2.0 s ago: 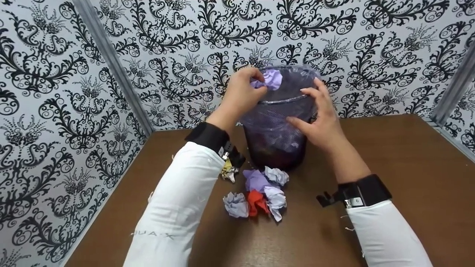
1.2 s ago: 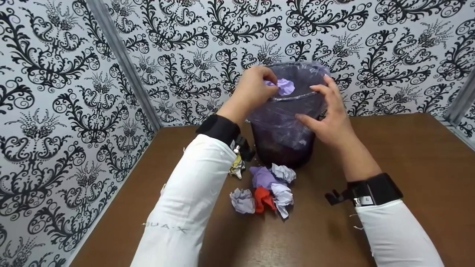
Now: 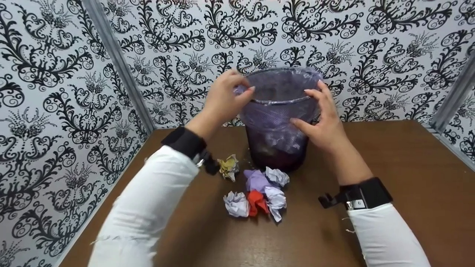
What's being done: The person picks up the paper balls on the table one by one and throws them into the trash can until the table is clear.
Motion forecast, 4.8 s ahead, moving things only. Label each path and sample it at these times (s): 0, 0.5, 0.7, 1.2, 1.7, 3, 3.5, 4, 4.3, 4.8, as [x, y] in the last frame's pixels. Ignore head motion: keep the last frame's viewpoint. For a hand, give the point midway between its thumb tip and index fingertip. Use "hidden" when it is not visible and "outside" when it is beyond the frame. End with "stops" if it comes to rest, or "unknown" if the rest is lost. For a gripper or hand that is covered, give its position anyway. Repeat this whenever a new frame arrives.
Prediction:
yellow paper ball: [229, 168] [229, 168] [229, 168] [230, 167] [236, 168] [224, 135] [232, 82] [252, 61] [264, 66] [271, 76]
left hand: [254, 92] [231, 138] [230, 156] [234, 171] [239, 172] [228, 139] [240, 86] [259, 65] [270, 71] [277, 85]

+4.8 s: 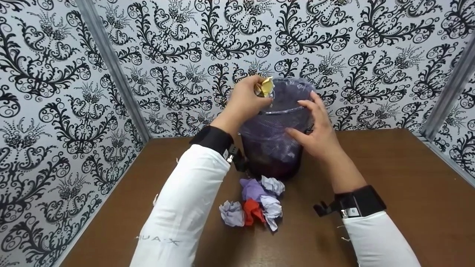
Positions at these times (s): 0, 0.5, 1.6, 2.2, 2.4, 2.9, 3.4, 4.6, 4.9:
white paper ball: [232, 214] [232, 214] [232, 214] [234, 213] [233, 214] [231, 216] [228, 195] [248, 89] [257, 77]
left hand: [272, 95] [280, 95] [239, 164] [236, 215] [234, 217] [231, 217] [226, 198] [248, 90] [256, 81]

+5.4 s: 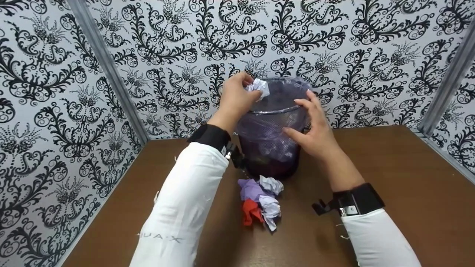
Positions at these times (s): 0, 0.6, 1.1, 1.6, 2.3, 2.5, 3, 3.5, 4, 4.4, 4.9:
white paper ball: [258, 88] [268, 109] stops
purple paper ball: [250, 189] [250, 189] [250, 189] [250, 189] [251, 188] [251, 187] [251, 184] [238, 173] [219, 133] [222, 93] [247, 75]
left hand: [259, 90] [256, 86] [227, 90] [229, 152] [254, 188] [255, 190] [250, 185] [236, 174] [217, 137] [219, 97] [245, 76]

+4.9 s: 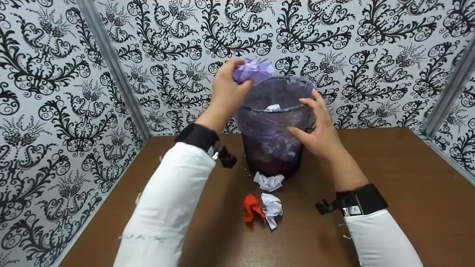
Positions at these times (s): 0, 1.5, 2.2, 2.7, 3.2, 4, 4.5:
purple paper ball: [253, 73] [265, 104] stops
red paper ball: [253, 208] [253, 208] [253, 208] [253, 209] [252, 211] [251, 205] [243, 186]
left hand: [250, 74] [246, 111] [255, 188] [255, 201] [255, 209] [251, 208] [246, 190]

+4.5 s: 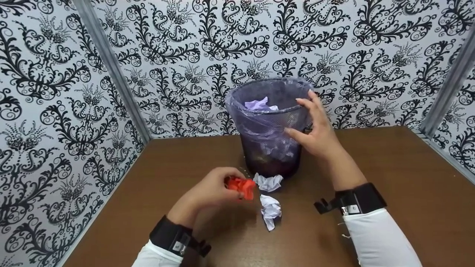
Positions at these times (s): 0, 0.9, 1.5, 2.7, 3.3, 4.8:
red paper ball: [241, 187] [229, 106] [246, 84] [250, 102] stops
left hand: [245, 191] [234, 109] [252, 87] [258, 101] [263, 178] [273, 219]

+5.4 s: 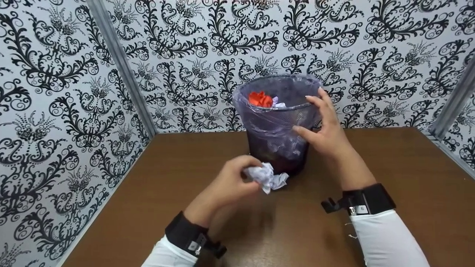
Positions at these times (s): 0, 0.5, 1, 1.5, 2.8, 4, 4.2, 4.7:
white paper ball: [261, 176] [245, 111] [254, 94] [272, 95] hidden hidden hidden hidden
white paper ball: [279, 180] [279, 180] [279, 180] [279, 180] [279, 180] [280, 184] [281, 184] [278, 170]
left hand: [262, 178] [248, 115] [258, 97] [276, 99] [256, 115] [277, 193] [274, 194] [271, 181]

